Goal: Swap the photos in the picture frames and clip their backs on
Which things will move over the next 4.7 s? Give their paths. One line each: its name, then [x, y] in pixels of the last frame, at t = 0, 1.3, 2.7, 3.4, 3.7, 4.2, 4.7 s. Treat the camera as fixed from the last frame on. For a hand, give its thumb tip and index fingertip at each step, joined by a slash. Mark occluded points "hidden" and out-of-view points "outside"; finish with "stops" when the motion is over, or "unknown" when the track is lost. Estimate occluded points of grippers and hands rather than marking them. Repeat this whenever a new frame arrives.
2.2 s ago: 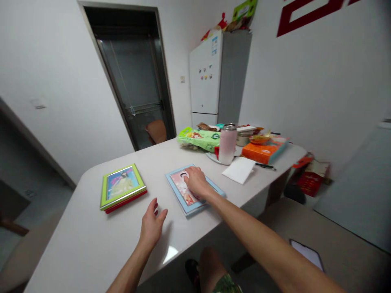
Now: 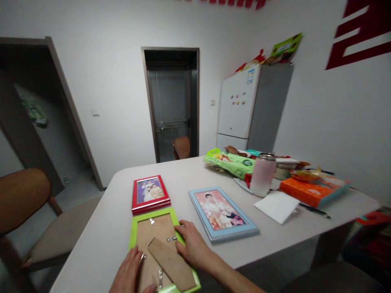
green picture frame: [160, 252] [137, 266] [131, 272] [139, 272] [141, 274] [108, 283] [137, 273]
brown backing board with stand: [162, 254] [154, 258] [154, 254] [99, 278] [102, 276] [94, 279] [94, 279]
photo of girl in yellow dress with cream backing paper: [154, 188] [154, 188] [154, 188] [154, 188] [164, 255] [138, 247] [121, 263]
left hand: [146, 280]/[145, 254] outside/[134, 255] [132, 289]/[133, 255] [77, 280]/[77, 264] [75, 282]/[76, 259] [159, 280]/[163, 240] [91, 292]/[92, 267]
right hand: [178, 243]/[173, 231] [137, 248]/[139, 251] [162, 261]/[154, 248] [177, 240]/[177, 225] [179, 235]/[180, 217] [164, 229]/[172, 209] [180, 232]/[180, 219]

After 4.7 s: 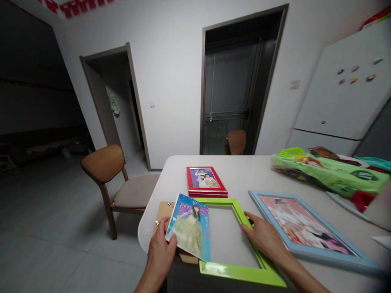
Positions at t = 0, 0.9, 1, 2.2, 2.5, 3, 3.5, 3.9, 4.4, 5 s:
brown backing board with stand: [164, 215] [164, 215] [164, 215] [164, 215] [164, 215] [164, 215] [164, 215] [164, 215] [164, 215] [173, 230]
photo of girl in yellow dress with cream backing paper: [191, 226] [187, 228] [189, 230] [239, 228] [241, 231] [236, 233] [236, 230] [231, 230] [226, 231] [228, 233]
right hand: [246, 224]/[243, 212] [246, 223]/[243, 213] [235, 223]/[232, 212] [232, 217]/[225, 212] [243, 215]/[243, 211] [234, 215]/[232, 208] [232, 212]/[231, 206] [230, 213]/[231, 209] [235, 227]/[235, 217] [209, 227]/[206, 220]

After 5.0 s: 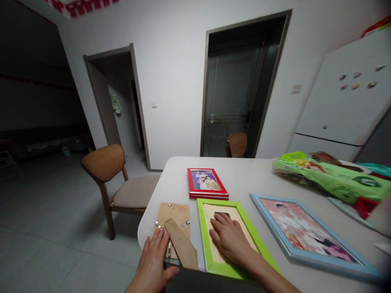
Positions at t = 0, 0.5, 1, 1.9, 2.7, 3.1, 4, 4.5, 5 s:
green picture frame: [229, 236] [229, 236] [229, 236] [228, 233] [223, 232] [223, 231] [223, 237] [223, 236] [253, 216]
brown backing board with stand: [173, 231] [175, 230] [228, 232] [227, 232] [223, 230] [221, 230] [221, 237] [221, 234] hidden
left hand: [171, 269]/[171, 235] [168, 256]/[167, 233] [228, 269]/[221, 241] [231, 279]/[222, 251] [223, 278]/[217, 248] [223, 279]/[216, 250] [221, 288]/[212, 247] [233, 291]/[225, 256] [259, 245]/[249, 233]
right hand: [210, 230]/[207, 222] [190, 254]/[180, 229] [255, 258]/[239, 240] [241, 231]/[236, 226] [228, 254]/[224, 256] [227, 249]/[218, 246] [210, 207]/[210, 210] [221, 203]/[220, 208] [250, 231]/[234, 224]

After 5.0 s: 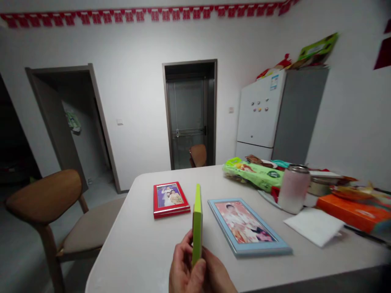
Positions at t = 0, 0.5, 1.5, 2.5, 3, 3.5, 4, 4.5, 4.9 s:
green picture frame: [197, 228] [244, 218] [243, 226] stops
red picture frame: [170, 197] [170, 197] [169, 201] [179, 263] [181, 263] [179, 263] [177, 263] [180, 263] [180, 260]
brown backing board with stand: hidden hidden hidden [160, 270] [166, 262] [160, 263] [156, 262] [159, 266] [162, 261]
photo of girl in yellow dress with cream backing paper: hidden [243, 216] [242, 224] stops
left hand: [199, 258]/[195, 248] [238, 242]/[225, 223] [165, 226]/[163, 225] outside/[207, 278] outside/[198, 278] outside outside outside/[172, 289] outside/[174, 288]
right hand: [199, 243]/[189, 240] [260, 212]/[254, 207] [169, 217]/[166, 215] [194, 250]/[187, 243] [200, 251]/[193, 240] [189, 253]/[184, 247] [168, 271]/[163, 270] [168, 236]/[168, 236] [174, 234]/[173, 228]

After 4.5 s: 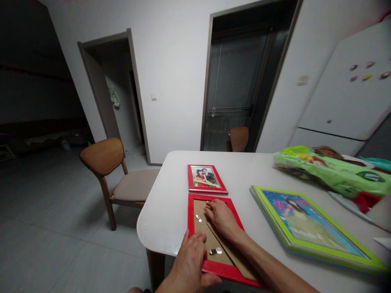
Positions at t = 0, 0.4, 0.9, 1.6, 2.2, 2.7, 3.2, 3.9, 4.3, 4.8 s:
red picture frame: [219, 234] [220, 231] [222, 233] [223, 233] [235, 231] [231, 230] [231, 233] stops
brown backing board with stand: [217, 234] [219, 230] [221, 233] [168, 225] [165, 229] stops
purple family photo with cream backing paper: hidden hidden hidden [220, 229] [226, 224] [196, 212] [194, 222] [193, 220] [206, 205] [236, 230]
left hand: [220, 290]/[211, 251] [221, 285]/[212, 252] [215, 258]/[206, 230] [159, 219]/[157, 211] [200, 232]/[196, 212] [188, 221]/[188, 202] [176, 234]/[175, 219] [193, 248]/[197, 220] [204, 216]/[204, 208] [217, 251]/[212, 224]
right hand: [206, 208]/[205, 209] [212, 208]/[210, 203] [228, 233]/[221, 222] [239, 224]/[238, 212] [244, 216]/[247, 202] [248, 217]/[248, 204] [248, 220]/[245, 214] [204, 216]/[198, 208] [218, 209]/[215, 203] [247, 215]/[235, 209]

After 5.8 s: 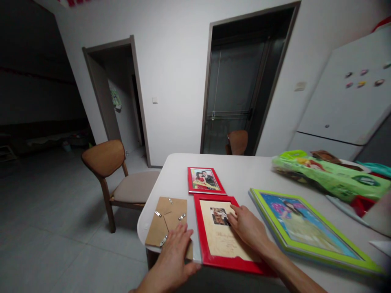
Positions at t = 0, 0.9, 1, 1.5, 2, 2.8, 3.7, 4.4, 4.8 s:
red picture frame: [227, 231] [227, 231] [227, 231] [228, 226] [226, 225] [223, 226] [220, 228] [225, 231] [254, 215]
brown backing board with stand: [169, 222] [227, 231] [231, 230] [233, 224] [228, 221] [226, 221] [218, 225] [227, 228] [285, 214]
left hand: [195, 265]/[191, 230] [224, 262]/[217, 233] [227, 261]/[220, 233] [228, 265]/[220, 242] [228, 270]/[218, 242] [224, 271]/[214, 249] [222, 274]/[214, 245] [228, 283]/[222, 248] [245, 250]/[237, 243]
right hand: [228, 213]/[228, 210] [246, 250]/[233, 231] [250, 249]/[238, 232] [238, 226]/[232, 219] [240, 224]/[233, 221] [229, 246]/[219, 245] [205, 211]/[205, 214] [221, 199]/[219, 201] [240, 223]/[226, 218]

